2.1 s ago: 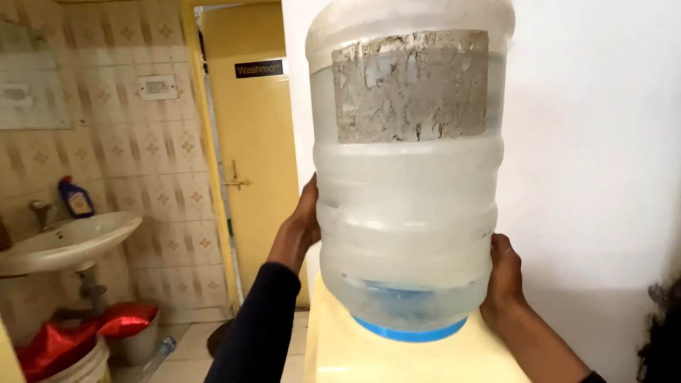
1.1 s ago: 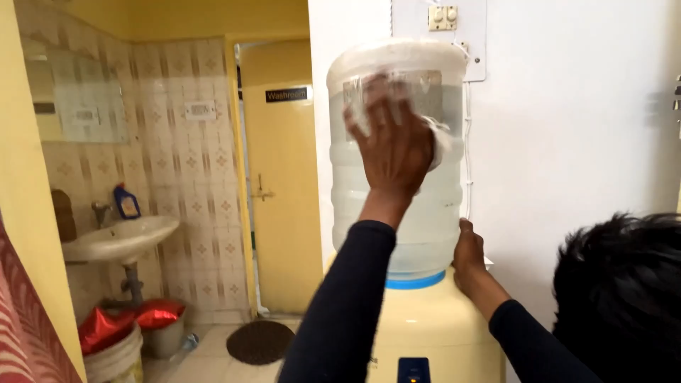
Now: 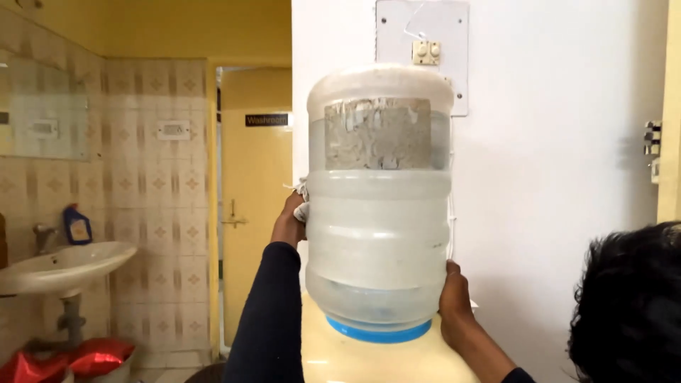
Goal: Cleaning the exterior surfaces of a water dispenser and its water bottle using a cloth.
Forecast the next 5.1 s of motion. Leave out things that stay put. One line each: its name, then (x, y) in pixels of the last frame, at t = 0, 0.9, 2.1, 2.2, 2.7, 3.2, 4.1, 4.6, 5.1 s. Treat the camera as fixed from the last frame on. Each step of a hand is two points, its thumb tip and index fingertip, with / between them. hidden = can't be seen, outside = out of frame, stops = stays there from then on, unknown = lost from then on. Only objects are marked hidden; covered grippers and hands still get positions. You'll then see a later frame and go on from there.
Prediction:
grey-white cleaning cloth: (301, 200) (424, 246) (372, 264) (333, 262) (292, 256) (287, 259) (307, 262) (329, 286) (433, 296)
left hand: (310, 181)/(318, 188) (431, 246)/(423, 192) (385, 266)/(335, 254) (340, 264)/(296, 269) (288, 261)/(299, 265) (285, 257)/(303, 266) (318, 273)/(328, 274) (307, 284)/(273, 255) (324, 266)/(304, 264)
right hand: (453, 264)/(435, 269) (440, 263)/(431, 267) (442, 261)/(428, 267) (443, 260)/(429, 264) (448, 262)/(438, 267) (440, 264)/(430, 271) (329, 333)/(307, 295) (343, 318)/(338, 289) (417, 322)/(443, 283)

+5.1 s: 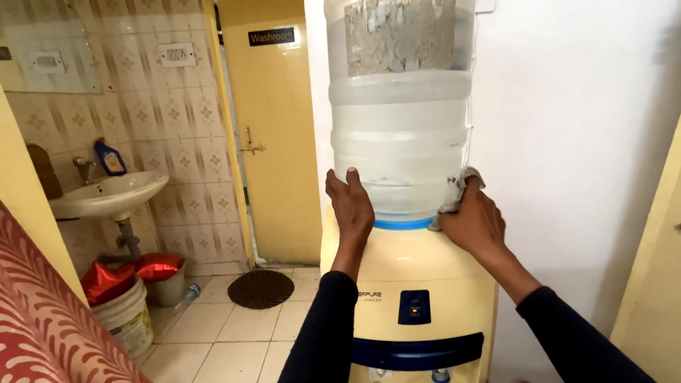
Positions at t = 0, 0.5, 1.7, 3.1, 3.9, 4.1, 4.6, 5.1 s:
grey-white cleaning cloth: (458, 191) (470, 168) (462, 115) (427, 19) (397, 174) (391, 88) (399, 99) (403, 186)
right hand: (442, 215)/(468, 179) (455, 173)/(460, 168) (426, 129)/(470, 110) (384, 67)/(423, 0) (434, 219)/(383, 216) (420, 109)/(371, 106) (408, 152)/(379, 115) (409, 225)/(394, 213)

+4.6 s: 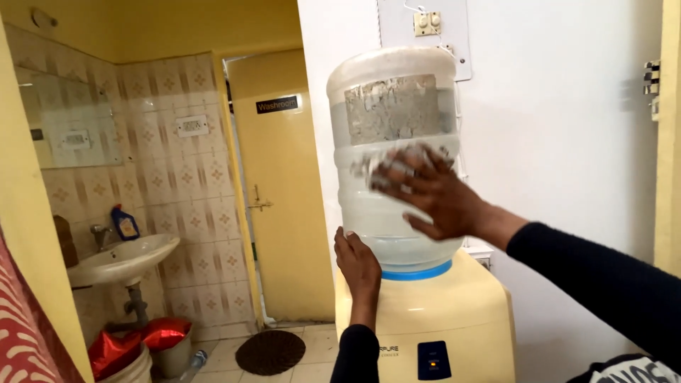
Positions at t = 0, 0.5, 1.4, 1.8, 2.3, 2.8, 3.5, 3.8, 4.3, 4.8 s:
grey-white cleaning cloth: (392, 165) (403, 239) (444, 63) (447, 73) (444, 80) (448, 94) (462, 151) (447, 126) (460, 92) (459, 109)
right hand: (404, 209)/(375, 179) (412, 277)/(397, 265) (377, 76)/(378, 64) (390, 88)/(380, 78) (389, 98)/(387, 91) (393, 120)/(390, 110) (416, 190)/(410, 181) (405, 171)/(397, 165) (395, 109)/(388, 101) (400, 143)/(389, 142)

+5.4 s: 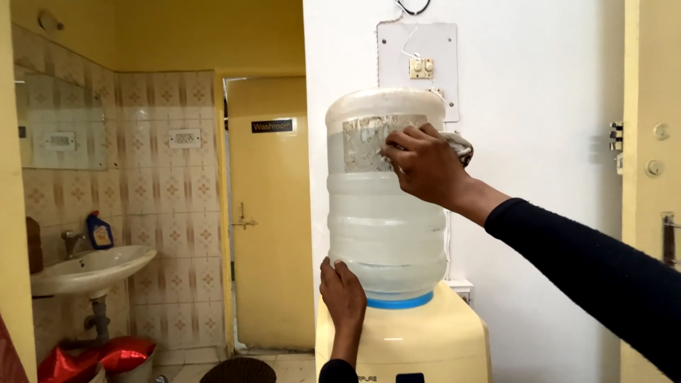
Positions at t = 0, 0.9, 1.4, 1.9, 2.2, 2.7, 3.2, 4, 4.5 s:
grey-white cleaning cloth: (455, 147) (461, 126) (469, 107) (422, 164) (417, 235) (420, 306) (421, 295) (434, 280) (372, 313)
left hand: (336, 261)/(328, 258) (335, 261)/(327, 257) (337, 263)/(332, 257) (335, 267)/(331, 262) (331, 256)/(328, 251) (331, 250)/(323, 246) (332, 253)/(323, 247) (340, 287)/(327, 287) (309, 287)/(318, 288)
right hand: (396, 159)/(387, 152) (396, 131)/(391, 127) (403, 132)/(395, 129) (384, 182)/(381, 143) (393, 254)/(387, 218) (392, 333)/(398, 299) (416, 308)/(426, 285) (441, 281)/(443, 266) (377, 321)/(387, 302)

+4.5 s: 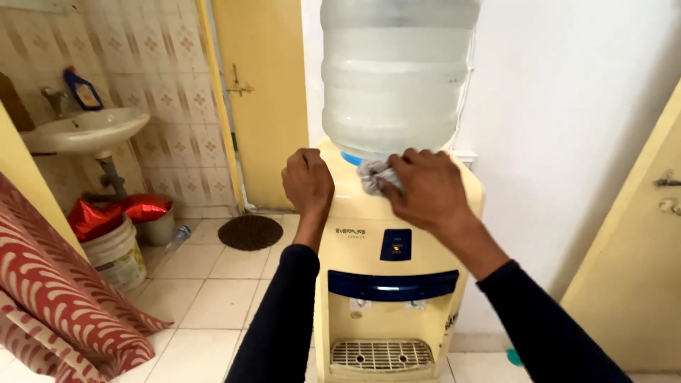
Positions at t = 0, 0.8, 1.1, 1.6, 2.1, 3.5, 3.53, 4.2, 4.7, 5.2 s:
grey-white cleaning cloth: (377, 177) (368, 201) (447, 169) hidden hidden (327, 180) (323, 179) (368, 188) (453, 175) (442, 155)
left hand: (309, 151)/(320, 153) (308, 179)/(315, 164) (308, 183)/(316, 167) (308, 183)/(316, 170) (310, 187)/(317, 173) (297, 180)/(308, 168) (297, 180)/(308, 167) (303, 183)/(310, 168) (307, 178)/(314, 166) (313, 169)/(313, 184)
right hand: (381, 184)/(394, 166) (382, 215)/(384, 193) (454, 169)/(458, 155) (442, 146)/(438, 138) (444, 151)/(446, 146) (329, 181)/(333, 157) (326, 178)/(330, 156) (373, 215)/(359, 193) (449, 190)/(454, 154) (443, 153)/(442, 145)

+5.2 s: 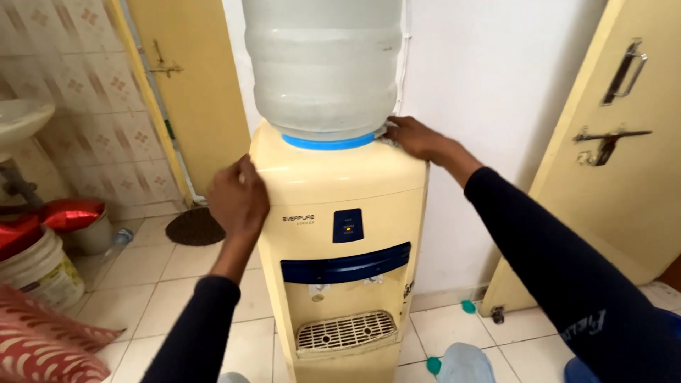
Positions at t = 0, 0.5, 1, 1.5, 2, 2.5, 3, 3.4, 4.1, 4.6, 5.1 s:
grey-white cleaning cloth: (386, 131) (388, 132) (390, 133) (392, 135) (395, 130) (398, 125) (401, 121) (410, 146) (405, 122) (412, 131) (421, 142)
left hand: (247, 157)/(251, 174) (305, 158)/(287, 135) (303, 153)/(292, 142) (299, 149)/(287, 139) (299, 153)/(282, 136) (305, 162)/(281, 142) (303, 146)/(285, 130) (307, 146)/(286, 133) (311, 148)/(290, 133) (311, 152)/(291, 139) (309, 148)/(294, 138)
right hand: (386, 128)/(386, 119) (374, 122)/(378, 107) (369, 123)/(373, 103) (390, 143)/(396, 131) (382, 128)/(381, 123) (373, 131)/(376, 116) (394, 126)/(401, 120) (406, 163)/(406, 129) (401, 125)/(402, 118) (386, 124)/(389, 117) (424, 153)/(404, 129)

